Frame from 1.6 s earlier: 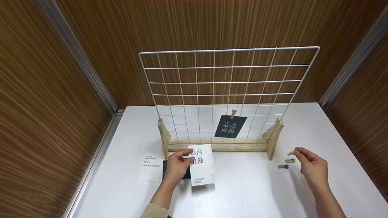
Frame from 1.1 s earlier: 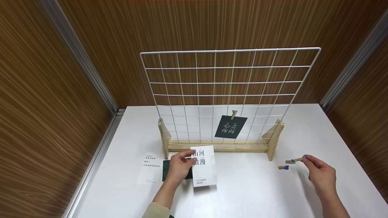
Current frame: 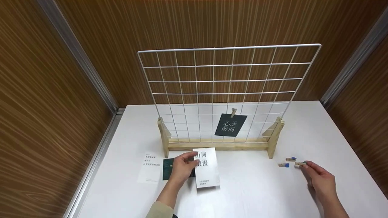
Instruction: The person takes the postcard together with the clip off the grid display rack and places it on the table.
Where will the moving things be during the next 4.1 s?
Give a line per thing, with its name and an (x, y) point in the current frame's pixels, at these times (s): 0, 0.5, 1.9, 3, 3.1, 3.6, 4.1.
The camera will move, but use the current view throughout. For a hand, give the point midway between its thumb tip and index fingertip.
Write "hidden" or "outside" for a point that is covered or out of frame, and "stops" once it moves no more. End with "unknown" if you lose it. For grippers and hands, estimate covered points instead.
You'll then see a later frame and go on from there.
left hand: (202, 155) (204, 156) (208, 157) (201, 157) (200, 158) (201, 153) (209, 143)

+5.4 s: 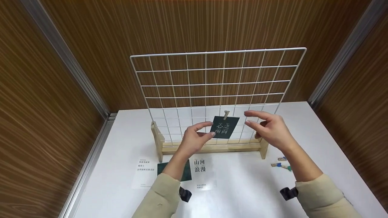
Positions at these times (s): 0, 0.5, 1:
right hand: (248, 118) (241, 113) (235, 112)

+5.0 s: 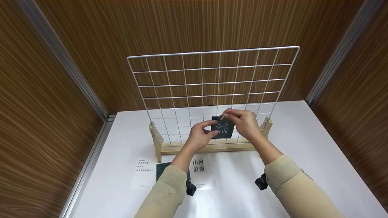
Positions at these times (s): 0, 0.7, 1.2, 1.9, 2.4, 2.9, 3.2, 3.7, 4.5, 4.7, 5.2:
dark green postcard with large white characters: (222, 127) (222, 128) (218, 133) (214, 143) (213, 149) (216, 153) (217, 154) (218, 156) (219, 158) stops
wooden clip with pale ornament: (223, 116) (222, 116) (222, 115) (222, 116) (225, 115) (235, 115) (240, 118) (252, 121) (271, 130) (275, 132) (283, 139)
left hand: (221, 125) (220, 126) (217, 128) (212, 136) (211, 141) (214, 145) (214, 146) (215, 148) (216, 151) stops
right hand: (227, 112) (227, 112) (228, 111) (228, 112) (231, 111) (241, 113) (246, 115) (259, 118) (276, 127) (280, 130) (288, 137)

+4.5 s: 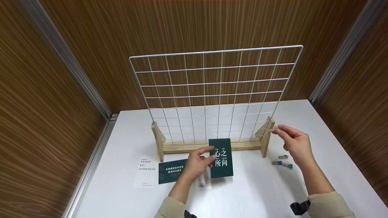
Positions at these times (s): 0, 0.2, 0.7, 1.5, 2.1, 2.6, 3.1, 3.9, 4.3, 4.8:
dark green postcard with large white characters: (221, 157) (221, 158) (220, 159) (221, 160) (221, 162) (221, 162) (222, 163) (226, 167) (230, 168) (232, 169)
wooden clip with pale ornament: (273, 130) (277, 132) (285, 139) (290, 148) (292, 154) (293, 157) stops
left hand: (218, 150) (218, 151) (217, 152) (218, 152) (219, 153) (219, 155) (219, 156) (223, 158) (227, 158) (228, 158)
right hand: (278, 127) (282, 130) (290, 137) (294, 146) (295, 152) (297, 156) stops

